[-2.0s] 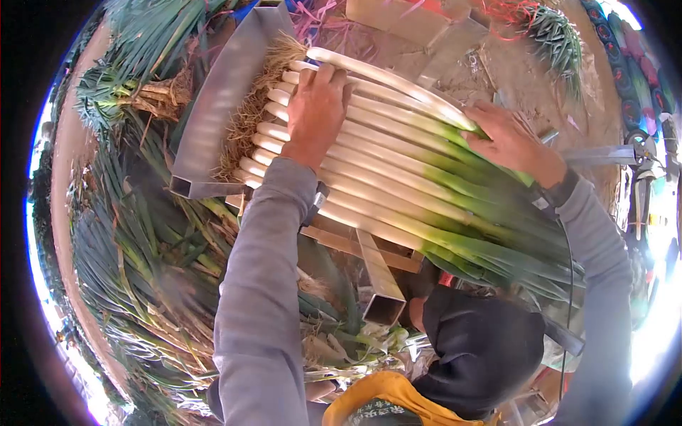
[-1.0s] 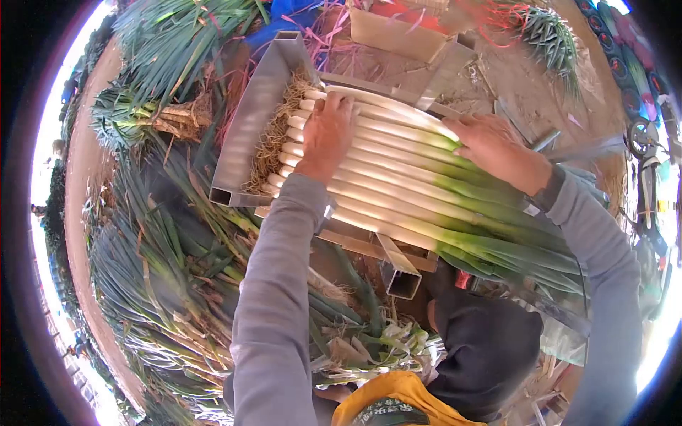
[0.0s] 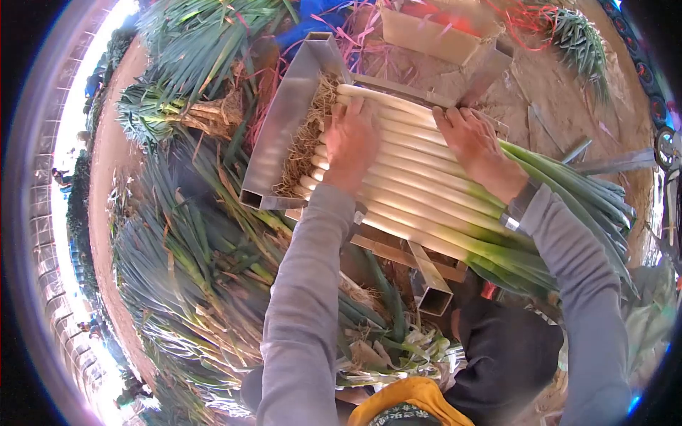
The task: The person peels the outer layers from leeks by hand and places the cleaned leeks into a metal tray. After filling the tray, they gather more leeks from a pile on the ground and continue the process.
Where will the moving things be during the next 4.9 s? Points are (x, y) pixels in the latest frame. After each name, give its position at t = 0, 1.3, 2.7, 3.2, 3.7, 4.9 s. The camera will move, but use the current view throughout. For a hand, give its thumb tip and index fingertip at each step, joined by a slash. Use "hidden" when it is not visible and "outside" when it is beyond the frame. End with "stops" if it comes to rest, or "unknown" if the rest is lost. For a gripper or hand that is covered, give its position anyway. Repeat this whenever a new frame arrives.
peeled white leek: (428, 112) (467, 123) (483, 133) hidden hidden hidden
left hand: (374, 112)/(369, 102) (375, 112)/(375, 93) (373, 117)/(370, 97) (304, 380)/(308, 354) outside/(207, 413) outside
right hand: (454, 134)/(442, 111) (481, 137)/(482, 119) (516, 147)/(510, 127) (552, 168)/(535, 145) (376, 415)/(383, 407) (351, 409)/(362, 397)

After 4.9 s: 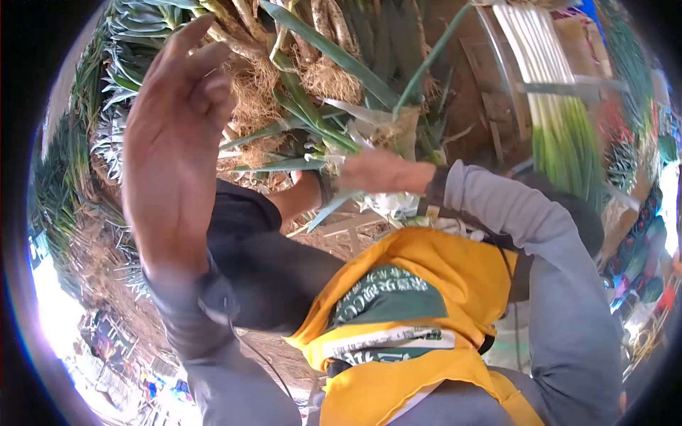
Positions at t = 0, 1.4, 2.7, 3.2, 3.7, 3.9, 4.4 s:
thick leek with green leaves: hidden hidden hidden (379, 3) outside (334, 31) (350, 12)
left hand: (169, 66)/(198, 26) (255, 30)/(283, 24) (219, 58)/(260, 36) (239, 36)/(265, 43) (203, 36)/(241, 22) (166, 49)/(208, 27) (280, 32)/(300, 33)
right hand: (339, 184)/(354, 181) (416, 67)/(435, 61) (384, 26)/(385, 23) (377, 34)/(392, 35) (301, 61)/(327, 30) (300, 103)/(331, 77) (319, 108)/(344, 76)

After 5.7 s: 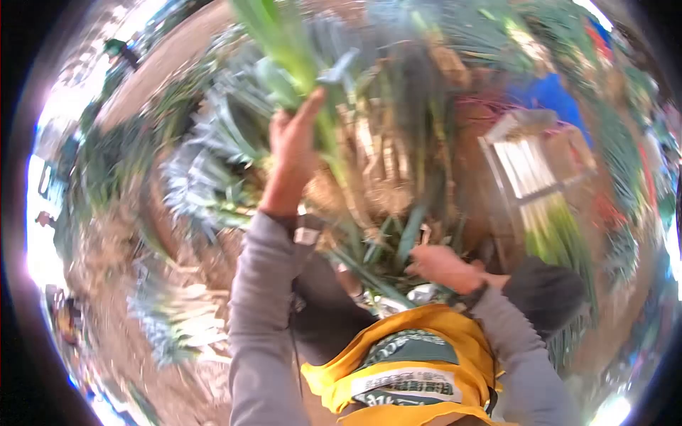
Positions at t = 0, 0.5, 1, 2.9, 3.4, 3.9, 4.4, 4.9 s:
thick leek with green leaves: (327, 133) (330, 134) (336, 140) (374, 154) (348, 148) (288, 133) (335, 124) (347, 136)
left hand: (314, 109)/(316, 89) (311, 84)/(331, 84) (313, 103)/(321, 90) (368, 118)/(371, 99) (326, 91)/(332, 71) (273, 98)/(267, 87) (316, 82)/(296, 61) (336, 90)/(341, 81)
right hand: (406, 268)/(412, 258) (343, 141)/(340, 115) (369, 174)/(374, 165) (388, 131)/(383, 127) (397, 183)/(393, 181) (421, 277)/(419, 266) (368, 179)/(372, 165) (369, 178)/(373, 176)

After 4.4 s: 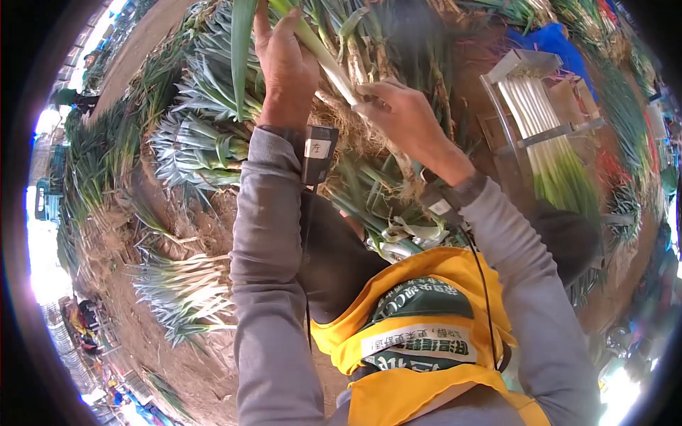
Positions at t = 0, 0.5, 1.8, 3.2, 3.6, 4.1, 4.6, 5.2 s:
thick leek with green leaves: (320, 51) (335, 63) (315, 60) (319, 63) (323, 69) (327, 72) (323, 74) (312, 75)
left hand: (295, 9)/outside (318, 16)/(324, 7) (289, 14)/(278, 6) (291, 3)/outside (291, 7)/outside (269, 6)/(281, 2) (252, 12)/(269, 12) (221, 18)/(247, 14)
right hand: (362, 108)/(366, 93) (363, 109)/(368, 108) (378, 121)/(379, 100) (418, 163)/(418, 156) (363, 114)/(360, 111) (380, 112)/(382, 105) (363, 112)/(368, 107) (397, 116)/(393, 120)

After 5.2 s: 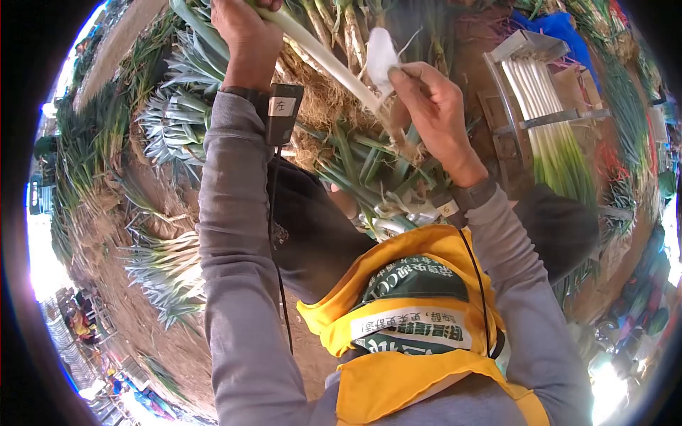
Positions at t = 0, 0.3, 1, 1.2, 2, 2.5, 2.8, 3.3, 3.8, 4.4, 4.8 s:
thick leek with green leaves: (304, 39) (282, 42) (262, 64) (247, 51) (633, 53) (632, 149) (562, 126) (549, 116) hidden hidden hidden
slender leek with green leaves: hidden hidden hidden hidden (450, 61) (450, 61) (450, 61) (450, 61) (443, 62) (423, 58) (375, 48)
left hand: outside outside (185, 46)/(198, 37) (164, 54)/(185, 46) (397, 0)/(400, 10) (378, 1)/(397, 5) (404, 14)/(413, 22) (389, 11)/(402, 18) (327, 7)/(347, 6) (320, 5)/(336, 6) outside
right hand: (395, 81)/(390, 86) (411, 186)/(416, 179) (387, 142)/(394, 137) (436, 171)/(432, 163) (609, 28)/(599, 23) (633, 166)/(634, 161) (560, 153)/(562, 152) (581, 108)/(579, 108) (444, 45)/(442, 44) (423, 66)/(421, 71) (397, 105)/(407, 85)

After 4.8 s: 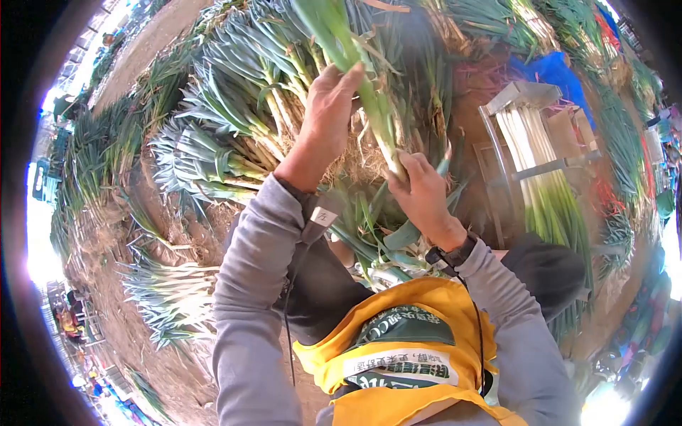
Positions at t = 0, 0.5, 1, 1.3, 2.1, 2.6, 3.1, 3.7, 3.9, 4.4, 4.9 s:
slender leek with green leaves: (375, 112) (327, 90) (341, 90) (377, 95) (280, 93) (291, 87) (270, 92) (248, 118) (260, 119) (255, 104) (253, 106)
left hand: (355, 64)/(366, 63) (293, 51)/(304, 43) (321, 56)/(314, 34) (344, 56)/(351, 39) (239, 50)/(248, 39) (241, 48)/(248, 47) (238, 85)/(237, 74) (203, 82)/(215, 78) (202, 87)/(214, 81) (208, 86)/(210, 82) (192, 91)/(199, 91)
right hand: (391, 171)/(402, 152) (366, 146)/(361, 142) (383, 145)/(381, 120) (367, 88)/(369, 71) (400, 164)/(394, 158) (415, 237)/(421, 229) (366, 195)/(368, 185) (367, 205)/(367, 201) (402, 211)/(403, 203) (404, 199)/(410, 177) (360, 175)/(349, 179)

